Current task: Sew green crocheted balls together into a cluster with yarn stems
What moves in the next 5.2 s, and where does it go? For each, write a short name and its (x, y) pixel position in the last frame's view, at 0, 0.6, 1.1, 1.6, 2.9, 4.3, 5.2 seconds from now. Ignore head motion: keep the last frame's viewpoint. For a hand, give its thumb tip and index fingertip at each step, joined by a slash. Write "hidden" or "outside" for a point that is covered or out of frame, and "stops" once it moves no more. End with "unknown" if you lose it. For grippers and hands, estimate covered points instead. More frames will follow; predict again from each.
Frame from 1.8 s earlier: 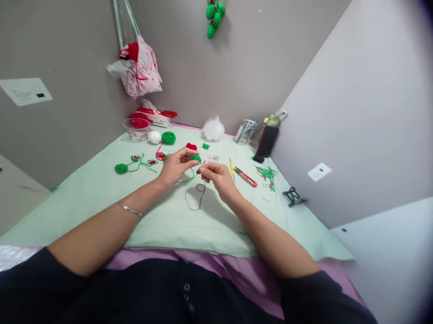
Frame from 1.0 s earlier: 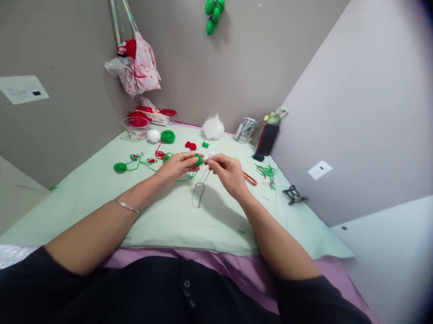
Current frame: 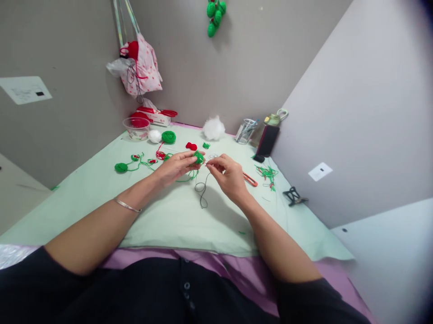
needle with black thread: (204, 182) (204, 183) (203, 184) (202, 184) (202, 185) (213, 174) (234, 155)
left hand: (201, 157)/(206, 154) (201, 158)/(204, 155) (200, 158)/(204, 155) (200, 157)/(203, 154) (204, 165)/(204, 160) stops
right hand: (209, 165)/(206, 167) (208, 167)/(205, 170) (205, 165)/(205, 168) (205, 166)/(199, 165) (204, 167)/(207, 164) (224, 152)/(222, 155) (257, 139)/(251, 145)

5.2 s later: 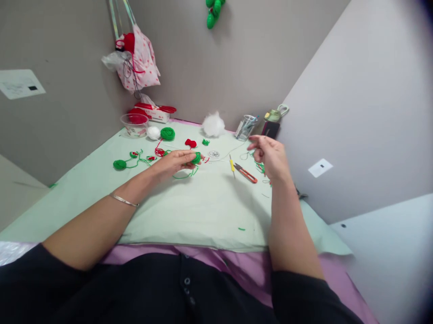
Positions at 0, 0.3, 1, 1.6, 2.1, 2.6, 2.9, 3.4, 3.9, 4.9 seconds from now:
green crocheted ball: (196, 158) (198, 157) (198, 160) (197, 160) (199, 160) (201, 159) (202, 159) (202, 161) (204, 162) (202, 166)
needle with black thread: (233, 151) (227, 172) (215, 173) (215, 175) (216, 175) (214, 173) (214, 173) (215, 175) (215, 175) (207, 176)
left hand: (200, 155)/(203, 158) (200, 157)/(200, 155) (202, 162)/(203, 155) (201, 166)/(201, 156) (202, 167)/(203, 156) (203, 162)/(205, 154) (202, 161)/(205, 154) (204, 164)/(207, 156) (204, 165)/(208, 157) (211, 170)/(205, 166)
right hand: (258, 135)/(251, 141) (236, 151)/(230, 154) (215, 160)/(212, 160) (213, 161)/(210, 163) (208, 162)/(207, 164) (211, 159)/(209, 161) (212, 161)/(207, 161) (210, 162)/(211, 163) (213, 164)/(211, 164) (206, 167)/(204, 169)

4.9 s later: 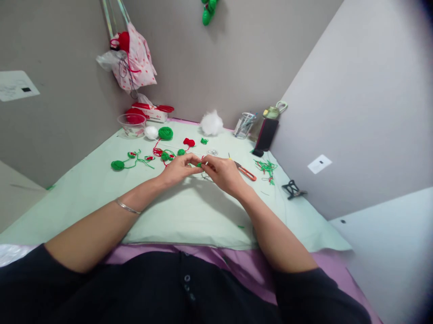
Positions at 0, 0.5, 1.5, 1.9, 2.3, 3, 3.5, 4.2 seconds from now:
needle with black thread: (206, 175) (236, 154) (226, 160) (223, 168) (204, 169) stops
left hand: (209, 169)/(203, 165) (204, 171)/(201, 168) (199, 161)/(197, 166) (199, 164)/(202, 157) (198, 163)/(201, 156) (200, 168)/(201, 159) (201, 166)/(198, 156) (201, 162)/(198, 156)
right hand: (204, 166)/(202, 168) (279, 129)/(280, 140) (239, 139)/(240, 145) (229, 145)/(228, 142) (208, 162)/(205, 164) (205, 165)/(204, 168) (203, 165)/(204, 165) (202, 166)/(203, 163)

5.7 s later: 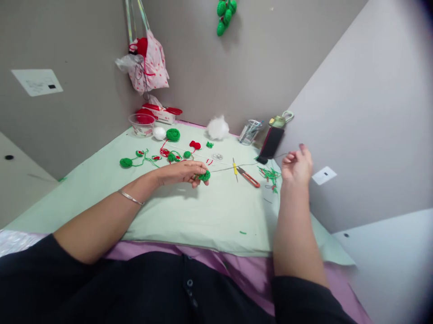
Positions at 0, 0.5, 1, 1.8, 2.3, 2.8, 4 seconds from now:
green crocheted ball: (204, 176) (204, 172) (206, 171) (212, 182) (208, 170) stops
needle with black thread: (247, 165) (217, 174) (223, 159) (233, 163) (224, 171) (224, 171) hidden
orange thread snips: (248, 177) hidden hidden hidden hidden (250, 172) (215, 172)
left hand: (208, 173)/(208, 177) (208, 166)/(209, 171) (209, 166)/(216, 169) (213, 187)/(218, 183) (205, 164)/(212, 167) (208, 173)/(214, 161) (211, 177)/(216, 162)
right hand: (288, 146)/(300, 145) (221, 167)/(219, 170) (243, 148)/(247, 154) (239, 153)/(248, 157) (230, 161)/(225, 160) (250, 172)/(249, 172) (211, 170)/(213, 179)

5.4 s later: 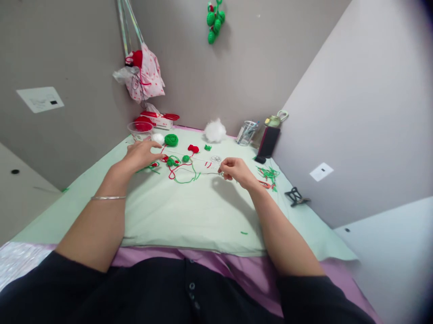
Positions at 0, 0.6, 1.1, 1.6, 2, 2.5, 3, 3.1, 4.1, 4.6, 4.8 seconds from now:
needle with black thread: (221, 173) (215, 165) (230, 157) (229, 157) (211, 174) (214, 174) (200, 169) (197, 171) (209, 172) (211, 174) (200, 168)
left hand: (168, 156)/(162, 150) (212, 176)/(214, 179) (189, 160)/(186, 165) (185, 160)/(182, 163) (206, 174)/(203, 175) (202, 164)/(201, 169) (196, 154)/(196, 156) (201, 159)/(202, 161) (198, 159)/(190, 159) (199, 156)/(196, 164) (198, 155)/(197, 158)
right hand: (220, 169)/(221, 171) (228, 153)/(227, 155) (281, 152)/(283, 154) (284, 152)/(285, 155) (215, 160)/(216, 163) (214, 160)/(215, 165) (200, 171)/(199, 173) (197, 175)/(195, 176) (209, 163)/(209, 166) (214, 160)/(213, 163) (201, 172)/(198, 175)

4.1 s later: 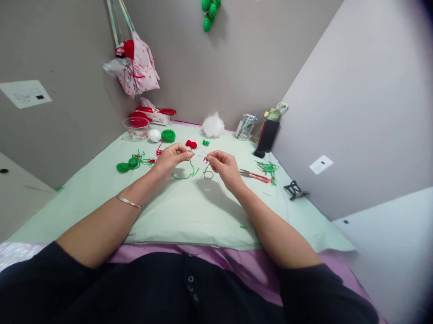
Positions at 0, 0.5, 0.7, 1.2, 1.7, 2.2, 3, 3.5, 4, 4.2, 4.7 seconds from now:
needle with black thread: (206, 167) (208, 168) (197, 163) (205, 172) (206, 169) (211, 167) (207, 172) (207, 170) (218, 167) (207, 165) (201, 176)
left hand: (196, 154)/(187, 154) (196, 151)/(193, 159) (195, 150)/(195, 153) (202, 166)/(197, 166) (196, 155)/(188, 155) (202, 161)/(199, 166) (204, 171)/(199, 172) (196, 156)/(188, 155) (173, 148)/(168, 146) (165, 141)/(170, 141) (188, 159)/(191, 156)
right hand: (206, 157)/(207, 161) (211, 155)/(211, 158) (198, 167)/(195, 170) (204, 162)/(204, 165) (205, 160)/(206, 164) (215, 153)/(215, 157) (207, 159)/(207, 163) (206, 159)/(207, 164) (240, 141)/(239, 143) (251, 139)/(252, 143) (222, 149)/(221, 152)

